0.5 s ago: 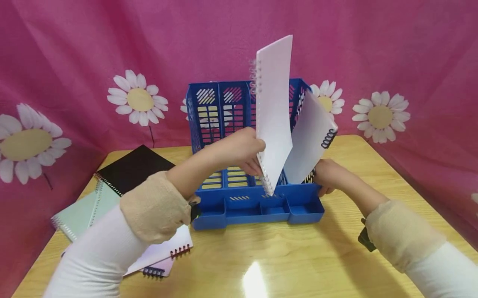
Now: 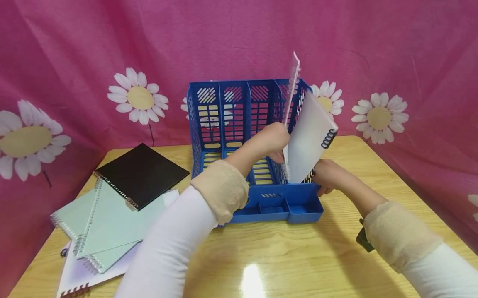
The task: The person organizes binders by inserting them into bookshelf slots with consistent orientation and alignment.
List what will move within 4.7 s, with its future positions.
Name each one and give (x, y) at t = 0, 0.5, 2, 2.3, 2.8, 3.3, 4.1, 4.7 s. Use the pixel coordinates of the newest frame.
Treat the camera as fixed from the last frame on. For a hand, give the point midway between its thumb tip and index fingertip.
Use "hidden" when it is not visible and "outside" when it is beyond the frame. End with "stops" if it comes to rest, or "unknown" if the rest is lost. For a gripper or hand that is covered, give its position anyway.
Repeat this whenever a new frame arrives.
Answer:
pale pink spiral notebook: (284, 113) (289, 112) (310, 137) stops

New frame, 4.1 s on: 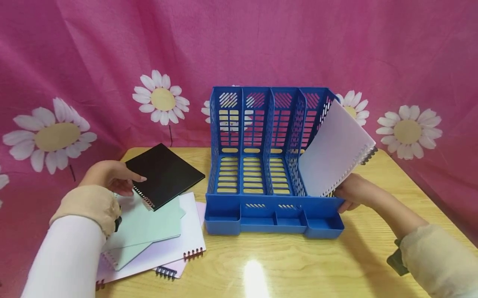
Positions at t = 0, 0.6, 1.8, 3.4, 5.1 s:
black spiral notebook: (162, 175) (162, 175) (162, 169) (170, 148) (177, 137)
left hand: (149, 182) (149, 186) (154, 187) (162, 175) (153, 171)

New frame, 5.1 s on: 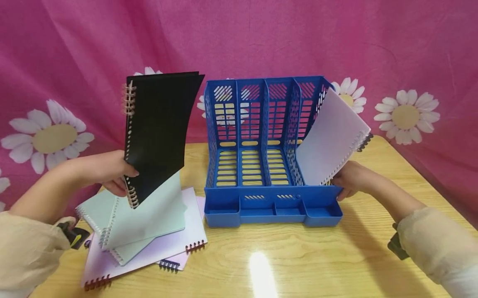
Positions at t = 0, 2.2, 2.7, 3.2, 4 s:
black spiral notebook: (158, 134) (294, 111) (286, 131) (295, 134) (294, 137)
left hand: (151, 168) (287, 160) (291, 161) (289, 166) (236, 160)

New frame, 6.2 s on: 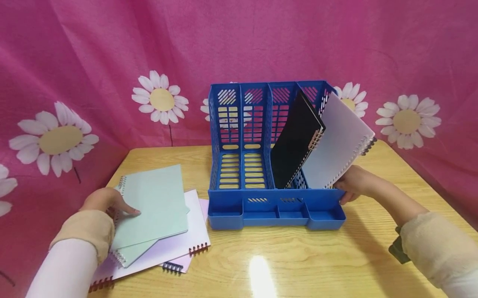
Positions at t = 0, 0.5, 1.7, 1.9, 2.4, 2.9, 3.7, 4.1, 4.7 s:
mint green spiral notebook: (151, 207) (153, 205) (161, 173) (156, 165) (148, 163) (144, 166) (150, 161) (156, 155) (160, 144)

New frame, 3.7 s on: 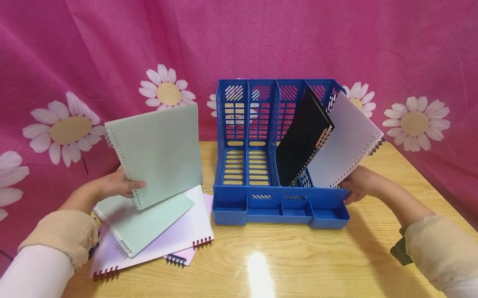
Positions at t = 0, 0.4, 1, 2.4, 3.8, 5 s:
mint green spiral notebook: (157, 155) (163, 149) (166, 138) (251, 107) (267, 136) (271, 136)
left hand: (153, 173) (160, 176) (162, 164) (244, 138) (266, 163) (237, 151)

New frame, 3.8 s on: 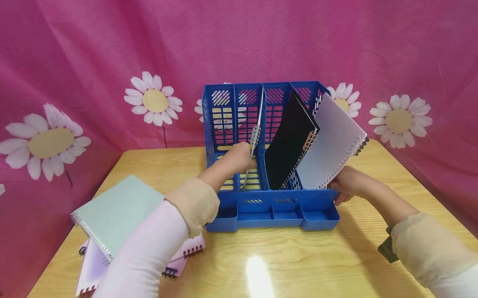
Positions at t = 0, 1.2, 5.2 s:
mint green spiral notebook: (119, 214) (119, 214) (145, 214)
left hand: (255, 166) (226, 156) (127, 211)

